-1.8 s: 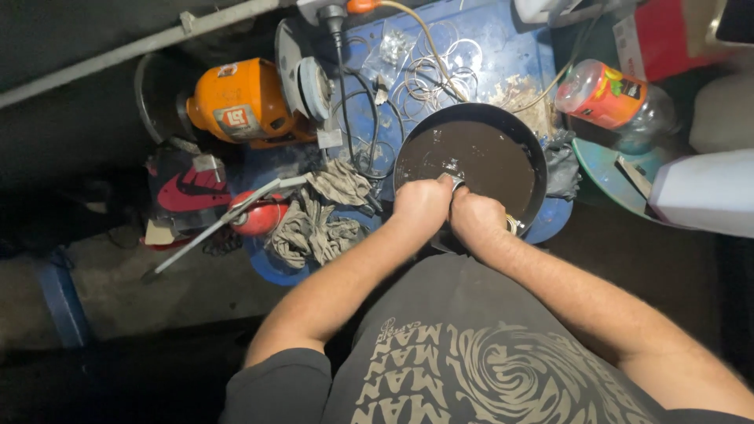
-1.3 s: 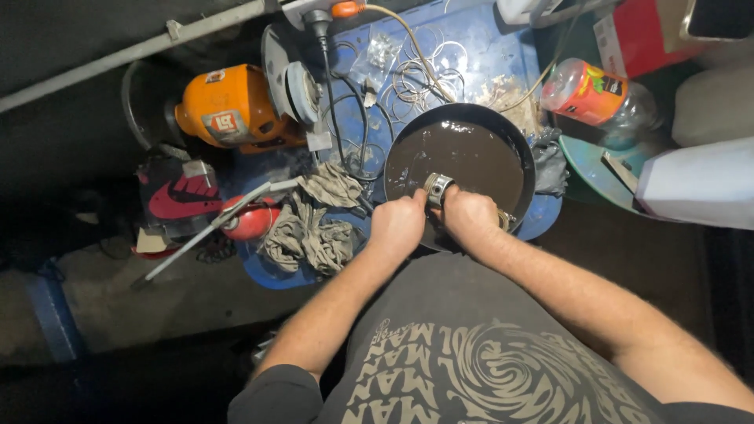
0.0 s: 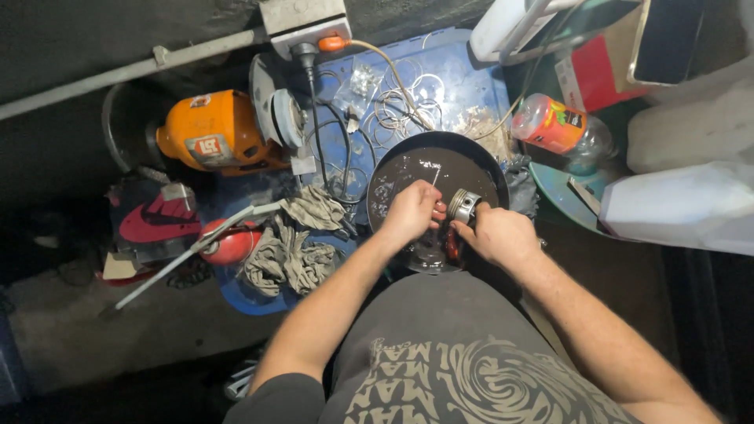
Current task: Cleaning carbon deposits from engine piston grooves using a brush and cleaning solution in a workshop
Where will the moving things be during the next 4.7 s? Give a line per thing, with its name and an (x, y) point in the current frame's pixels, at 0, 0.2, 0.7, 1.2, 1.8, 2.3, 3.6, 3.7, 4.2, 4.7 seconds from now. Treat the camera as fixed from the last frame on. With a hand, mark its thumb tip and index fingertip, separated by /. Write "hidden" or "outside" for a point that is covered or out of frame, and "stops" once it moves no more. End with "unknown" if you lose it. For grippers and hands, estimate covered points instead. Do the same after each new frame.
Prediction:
metal piston with connecting rod: (464, 206) (460, 207) (441, 208) (420, 214) (420, 212) (423, 212) (425, 214) stops
left hand: (432, 191)/(441, 199) (451, 187)/(456, 199) (423, 189)/(424, 193) (398, 232)/(405, 215) (401, 243)/(405, 224) (402, 242)/(409, 221) (404, 235)/(411, 223) (403, 236)/(410, 222) (410, 225)/(410, 219) (414, 226)/(416, 215)
right hand: (455, 224)/(486, 221) (446, 226)/(477, 222) (437, 232)/(461, 222) (416, 232)/(439, 230) (412, 229)/(440, 230) (418, 229)/(444, 228) (416, 231)/(447, 231) (415, 232)/(447, 232) (417, 233)/(446, 232) (422, 239)/(445, 233)

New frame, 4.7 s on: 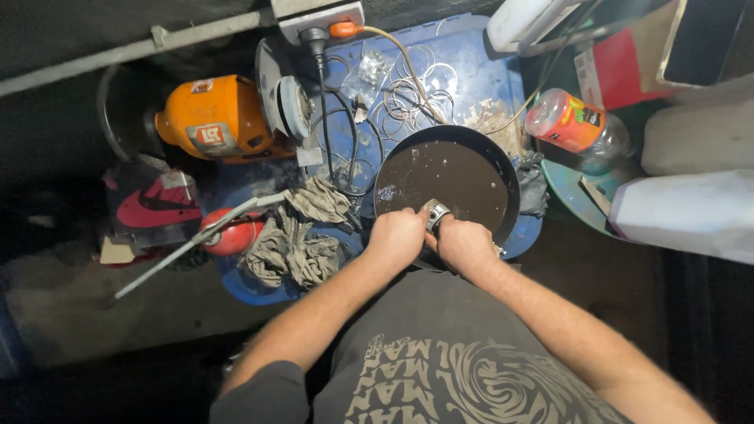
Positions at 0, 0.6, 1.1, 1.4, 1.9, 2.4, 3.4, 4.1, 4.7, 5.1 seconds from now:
left hand: (422, 225)/(424, 213) (409, 238)/(415, 224) (409, 239)/(417, 223) (413, 238)/(419, 221) (413, 236)/(417, 219) (410, 241)/(415, 224) (410, 238)/(416, 222) (418, 232)/(417, 221) (417, 229)/(422, 215) (406, 239)/(412, 223)
right hand: (429, 237)/(453, 232) (427, 233)/(455, 233) (426, 235)/(455, 230) (425, 232)/(457, 232) (424, 231)/(455, 231) (421, 222)/(451, 233) (420, 229)/(454, 235) (446, 231)/(452, 227) (449, 231)/(453, 228) (442, 233)/(451, 229)

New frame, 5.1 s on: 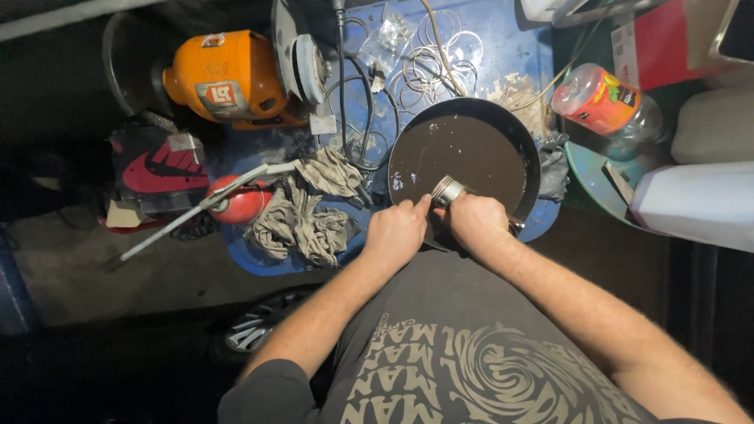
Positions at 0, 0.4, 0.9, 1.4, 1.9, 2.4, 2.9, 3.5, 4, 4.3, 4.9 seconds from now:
metal piston with connecting rod: (449, 192) (449, 191) (450, 190) (452, 187) (456, 186) (505, 158) (502, 180) (480, 176) stops
orange-handled screwdriver: hidden hidden hidden hidden hidden (476, 218) (477, 230) (434, 188) (429, 203) stops
small green and red screwdriver: hidden hidden hidden hidden (431, 169) (427, 183) (422, 196) stops
left hand: (420, 215)/(427, 199) (422, 211)/(428, 199) (424, 211)/(430, 197) (428, 198)/(433, 187) (420, 181)/(426, 169) (433, 206)/(434, 204) (475, 213)/(471, 222) (415, 221)/(417, 211) (408, 226)/(409, 218) (406, 224)/(407, 221) (406, 227)/(416, 213)
right hand: (457, 212)/(467, 208) (448, 215)/(469, 209) (448, 215)/(470, 210) (443, 210)/(469, 208) (443, 201)/(477, 210) (491, 167)/(518, 195) (488, 187)/(515, 211) (470, 188)/(497, 203) (460, 189)/(494, 201) stops

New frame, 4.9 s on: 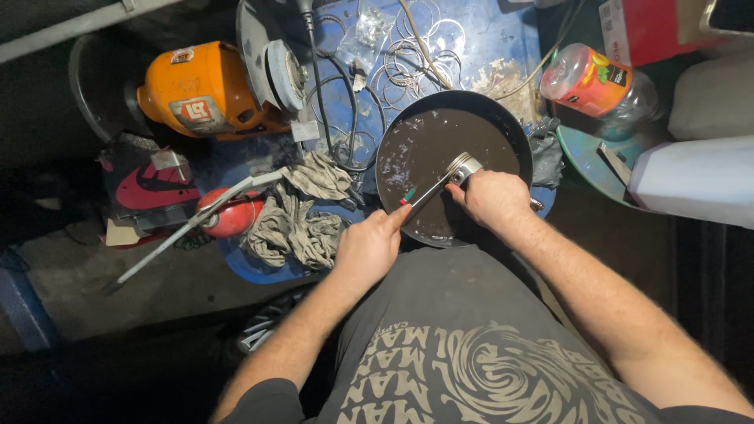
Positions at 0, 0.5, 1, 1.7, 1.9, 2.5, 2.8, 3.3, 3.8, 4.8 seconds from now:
metal piston with connecting rod: (464, 170) (464, 169) (468, 165) (468, 166) (469, 166) (465, 167) (466, 168) (461, 168) (452, 170) (435, 160)
orange-handled screwdriver: (418, 203) (426, 196) (427, 194) (429, 196) (430, 194) (431, 190) (434, 191) (428, 198) (416, 199) (396, 201)
left hand: (395, 230)/(405, 214) (403, 225)/(414, 204) (406, 226)/(417, 201) (410, 223)/(419, 200) (409, 222)/(419, 202) (412, 209)/(420, 191) (412, 210)/(419, 192) (407, 228)/(415, 205) (400, 228)/(406, 208) (385, 236)/(391, 210)
right hand: (447, 185)/(485, 195) (448, 188)/(486, 194) (451, 183)/(490, 192) (452, 185)/(489, 190) (455, 185)/(490, 188) (457, 189)/(486, 185) (467, 186)/(484, 183) (443, 184)/(477, 202) (446, 188)/(471, 158) (450, 162)/(456, 153)

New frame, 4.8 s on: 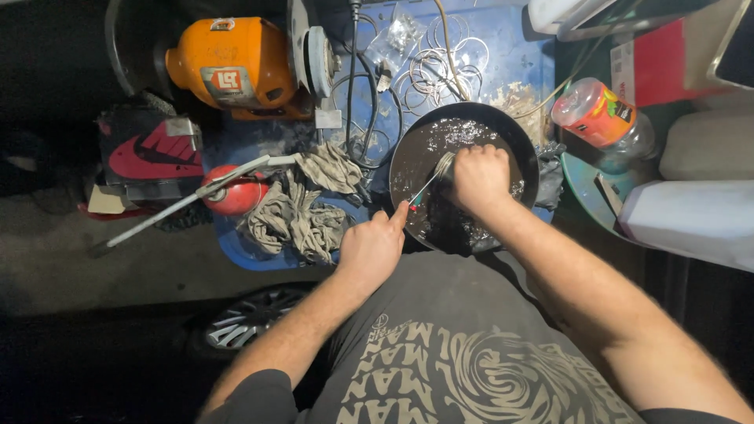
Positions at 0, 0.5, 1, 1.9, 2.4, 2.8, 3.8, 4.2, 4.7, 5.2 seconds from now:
orange-handled screwdriver: (417, 196) (430, 198) (435, 197) (438, 195) (438, 194) (435, 198) (441, 200) (437, 198) (433, 202) (428, 199)
left hand: (397, 231)/(405, 206) (405, 233)/(421, 208) (406, 226)/(426, 204) (415, 223)/(433, 200) (413, 228)/(431, 203) (411, 232)/(429, 205) (414, 233)/(436, 206) (412, 229)/(431, 203) (411, 238)/(426, 210) (404, 232)/(421, 204)
right hand: (461, 172)/(468, 163) (447, 188)/(472, 170) (446, 184)/(473, 167) (448, 187)/(476, 165) (450, 187)/(476, 163) (451, 189)/(475, 165) (465, 186)/(480, 165) (454, 193)/(481, 161) stops

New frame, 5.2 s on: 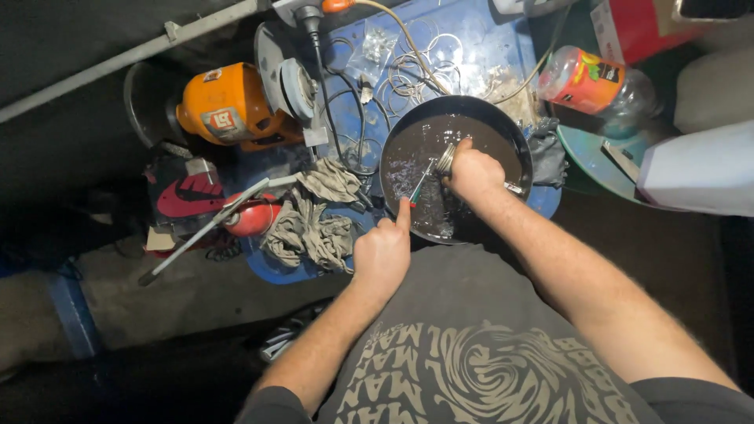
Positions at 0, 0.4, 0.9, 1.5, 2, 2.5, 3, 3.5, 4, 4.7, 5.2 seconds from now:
metal piston with connecting rod: (447, 159) (451, 162) (452, 156) (453, 157) (458, 155) (455, 153) (456, 154) (454, 158) (458, 154) stops
orange-handled screwdriver: (413, 194) (421, 196) (413, 190) (399, 158) (423, 151) stops
small green and red screwdriver: (416, 196) (416, 196) (416, 196) (416, 196) (417, 187) (419, 178) (438, 167) (432, 171) (426, 175) (433, 216) (433, 216)
left hand: (393, 228)/(404, 200) (404, 230)/(410, 201) (398, 217)/(395, 202) (389, 182)/(389, 170) (427, 193)/(423, 185) (414, 191)/(403, 184) (435, 174)/(433, 170) (440, 173)/(435, 175) (417, 184)/(416, 187) (372, 206)/(367, 203) (375, 217)/(368, 221)
right hand: (447, 180)/(467, 149) (439, 179)/(464, 157) (437, 174)/(471, 153) (448, 174)/(465, 152) (452, 172)/(468, 149) (450, 166)/(471, 149) (449, 170)/(474, 155) (447, 173)/(472, 159) (451, 166)/(479, 156) (461, 168)/(481, 154) (475, 185)/(487, 181)

